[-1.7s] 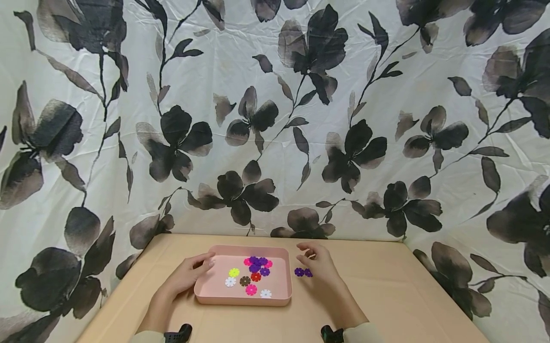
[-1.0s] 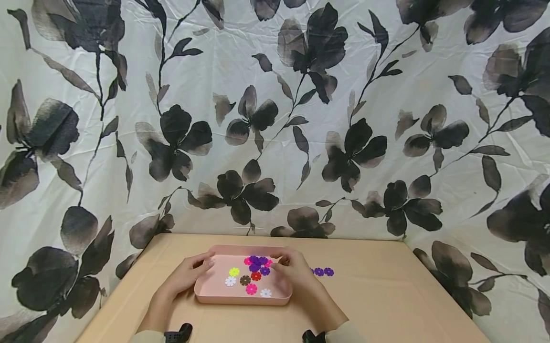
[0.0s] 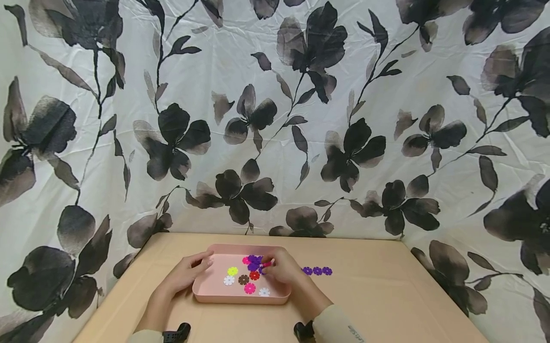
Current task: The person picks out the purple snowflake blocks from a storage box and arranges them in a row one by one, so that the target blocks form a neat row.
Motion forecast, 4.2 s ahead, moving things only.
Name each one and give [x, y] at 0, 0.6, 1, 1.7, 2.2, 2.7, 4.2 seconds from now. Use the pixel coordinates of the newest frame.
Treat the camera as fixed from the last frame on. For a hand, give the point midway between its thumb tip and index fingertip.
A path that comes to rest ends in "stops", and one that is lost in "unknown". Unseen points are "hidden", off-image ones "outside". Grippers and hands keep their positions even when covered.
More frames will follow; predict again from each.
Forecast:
purple snowflake block: [263, 271] [263, 270] [263, 270] [263, 272] [265, 266] [278, 255] [307, 249]
right hand: [259, 269] [259, 273] [260, 273] [261, 274] [262, 269] [275, 257] [307, 251]

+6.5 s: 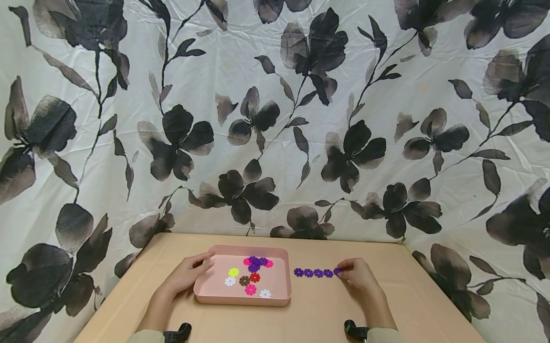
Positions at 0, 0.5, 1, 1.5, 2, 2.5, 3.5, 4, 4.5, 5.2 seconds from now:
right hand: [338, 274] [338, 267] [320, 251] [299, 249] [278, 257] [264, 260] [249, 271] [247, 271] [248, 275] [253, 271]

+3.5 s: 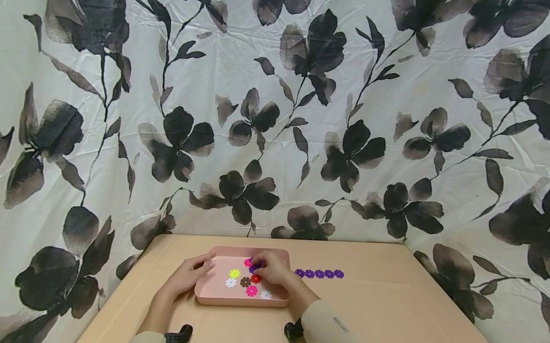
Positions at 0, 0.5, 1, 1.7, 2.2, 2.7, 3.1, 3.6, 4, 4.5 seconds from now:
purple snowflake block: [253, 270] [253, 269] [253, 270] [256, 267] [277, 260] [292, 256] [299, 256] [316, 252] [330, 255] [342, 258]
right hand: [250, 271] [247, 272] [248, 275] [253, 271] [273, 263] [289, 258] [296, 257] [315, 253] [329, 255] [341, 259]

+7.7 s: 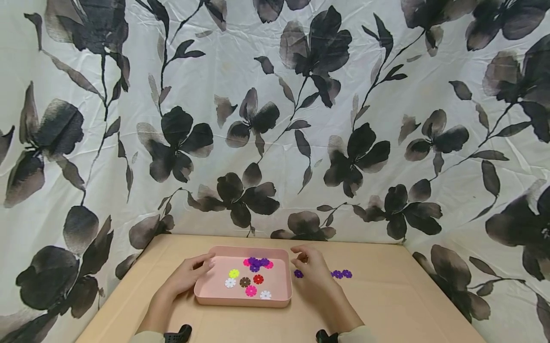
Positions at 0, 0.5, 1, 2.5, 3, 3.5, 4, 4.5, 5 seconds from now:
purple snowflake block: [265, 262] [265, 262] [265, 262] [262, 267] [261, 267] [261, 271] [262, 271] [274, 259] [296, 254]
right hand: [290, 257] [272, 261] [263, 265] [258, 272] [258, 272] [258, 273] [259, 271] [270, 261] [295, 256]

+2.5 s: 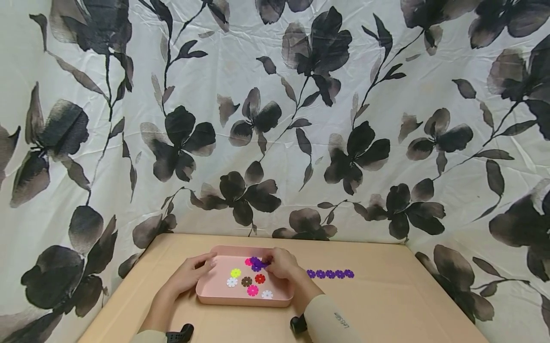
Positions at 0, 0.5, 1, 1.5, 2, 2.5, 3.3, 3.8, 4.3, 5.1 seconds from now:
purple snowflake block: [266, 263] [265, 263] [265, 267] [267, 266] [278, 254] [300, 249] [337, 262] [354, 272] [359, 279] [358, 283]
right hand: [262, 267] [262, 268] [262, 269] [263, 267] [274, 257] [298, 251] [338, 263] [354, 274] [359, 281] [361, 286]

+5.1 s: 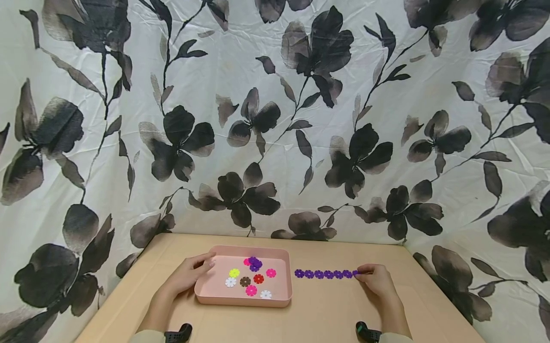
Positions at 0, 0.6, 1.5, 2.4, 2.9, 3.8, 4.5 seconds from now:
purple snowflake block: [257, 263] [257, 263] [257, 263] [257, 263] [260, 260] [260, 260] [270, 256]
right hand: [358, 275] [340, 246] [286, 249] [258, 257] [257, 258] [258, 265] [266, 258]

